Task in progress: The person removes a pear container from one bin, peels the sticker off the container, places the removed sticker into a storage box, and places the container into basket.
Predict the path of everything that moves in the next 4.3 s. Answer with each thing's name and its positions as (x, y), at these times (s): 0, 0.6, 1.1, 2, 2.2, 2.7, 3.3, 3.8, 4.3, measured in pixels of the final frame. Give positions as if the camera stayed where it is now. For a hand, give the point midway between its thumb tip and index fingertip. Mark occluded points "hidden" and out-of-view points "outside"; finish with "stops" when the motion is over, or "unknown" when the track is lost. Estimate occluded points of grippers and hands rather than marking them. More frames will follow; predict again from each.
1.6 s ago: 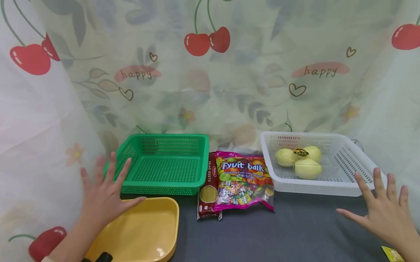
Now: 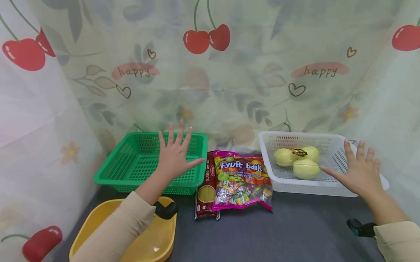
left hand: (198, 142) (226, 130) (238, 140) (259, 146) (265, 151) (274, 157) (270, 162) stops
right hand: (330, 153) (328, 141) (328, 146) (326, 154) (322, 156) (318, 157) (316, 158) (314, 158) (318, 157)

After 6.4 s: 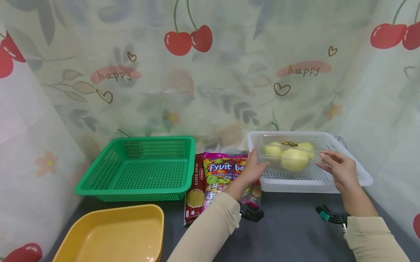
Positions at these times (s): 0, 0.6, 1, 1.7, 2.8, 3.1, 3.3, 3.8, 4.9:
clear plastic container of pears: (289, 153) (292, 150) (291, 151) (283, 156) (243, 186) (236, 197) (233, 203) (228, 217) (224, 242)
black and gold label sticker: (290, 143) (291, 140) (292, 141) (282, 146) (243, 176) (236, 187) (233, 193) (228, 207) (222, 233)
left hand: (261, 152) (266, 143) (267, 148) (255, 157) (216, 199) (207, 215) (203, 223) (198, 244) outside
right hand: (315, 152) (320, 153) (320, 157) (315, 168) (280, 201) (276, 215) (273, 222) (269, 238) outside

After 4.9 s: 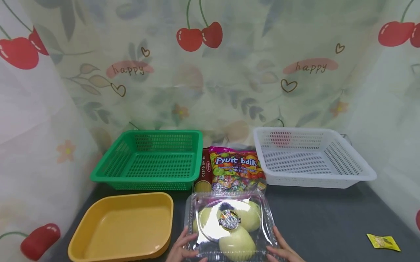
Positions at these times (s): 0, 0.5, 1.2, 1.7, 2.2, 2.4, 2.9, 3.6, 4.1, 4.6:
right hand: (265, 248) (266, 253) (266, 254) (262, 250) (265, 249) (267, 244) (275, 219) (268, 195) (256, 190) (245, 191)

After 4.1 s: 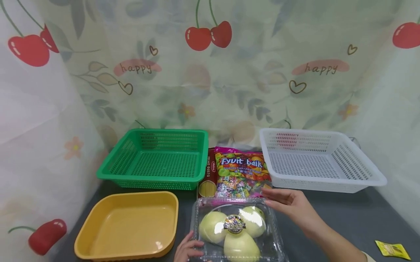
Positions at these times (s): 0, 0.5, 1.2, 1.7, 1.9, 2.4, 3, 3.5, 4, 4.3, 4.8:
right hand: (262, 193) (251, 193) (236, 197) (230, 204) (229, 204) (227, 206) (228, 207) (228, 212) (228, 211) (229, 212) (230, 214)

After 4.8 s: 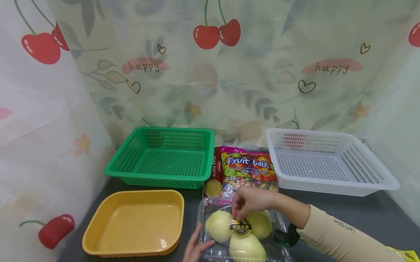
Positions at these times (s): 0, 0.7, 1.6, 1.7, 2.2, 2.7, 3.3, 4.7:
black and gold label sticker: (241, 226) (240, 226) (242, 226) (242, 226) (242, 226) (243, 227) (244, 226) (235, 215)
left hand: (218, 247) (217, 247) (218, 249) (218, 248) (219, 247) (219, 247) (218, 247) (210, 242)
right hand: (236, 215) (236, 215) (238, 215) (239, 215) (239, 215) (240, 216) (241, 214) (233, 203)

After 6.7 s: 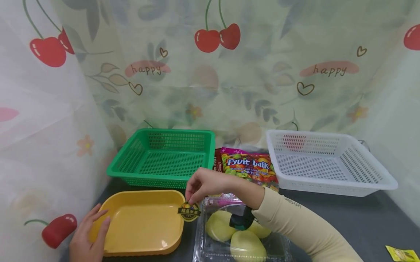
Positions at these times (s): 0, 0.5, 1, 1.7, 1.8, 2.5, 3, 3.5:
black and gold label sticker: (189, 212) (181, 210) (172, 206) (162, 200) (159, 201) (149, 207) (148, 211) (146, 211)
left hand: (112, 208) (101, 210) (105, 211) stops
right hand: (190, 199) (182, 199) (174, 194) (164, 189) (162, 190) (153, 196) (152, 200) (150, 201)

